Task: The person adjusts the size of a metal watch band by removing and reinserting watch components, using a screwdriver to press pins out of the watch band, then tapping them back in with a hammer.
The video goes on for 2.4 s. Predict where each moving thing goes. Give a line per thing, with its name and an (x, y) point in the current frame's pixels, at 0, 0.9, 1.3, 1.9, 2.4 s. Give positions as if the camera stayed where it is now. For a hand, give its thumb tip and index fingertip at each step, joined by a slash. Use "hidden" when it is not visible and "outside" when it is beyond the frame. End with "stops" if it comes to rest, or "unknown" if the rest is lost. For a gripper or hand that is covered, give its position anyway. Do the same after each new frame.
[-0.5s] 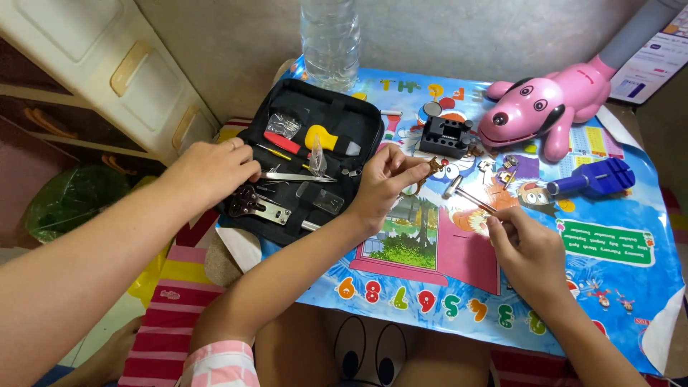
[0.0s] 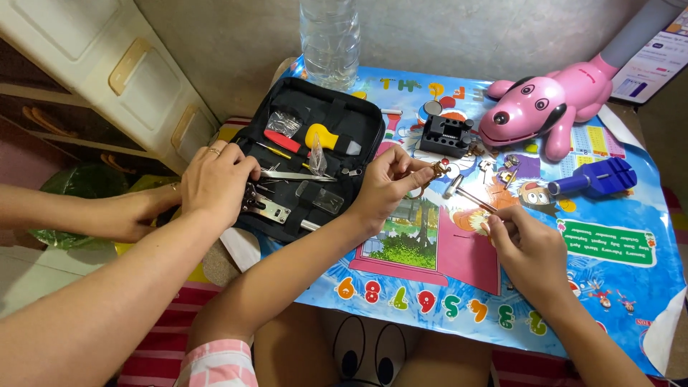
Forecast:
small metal hammer: (478, 202) (481, 204) (483, 205) (502, 214) (502, 214)
metal wristwatch with link band: (439, 169) (447, 185) (455, 201) (459, 221) (461, 219)
left hand: (427, 175)/(400, 173) (436, 188)/(408, 182) (452, 200)/(417, 198) (454, 223)/(438, 221) (459, 222)/(451, 217)
right hand: (491, 222)/(494, 221) (492, 226)/(496, 229) (496, 220)/(495, 221) (676, 210)/outside (541, 209)/(547, 200)

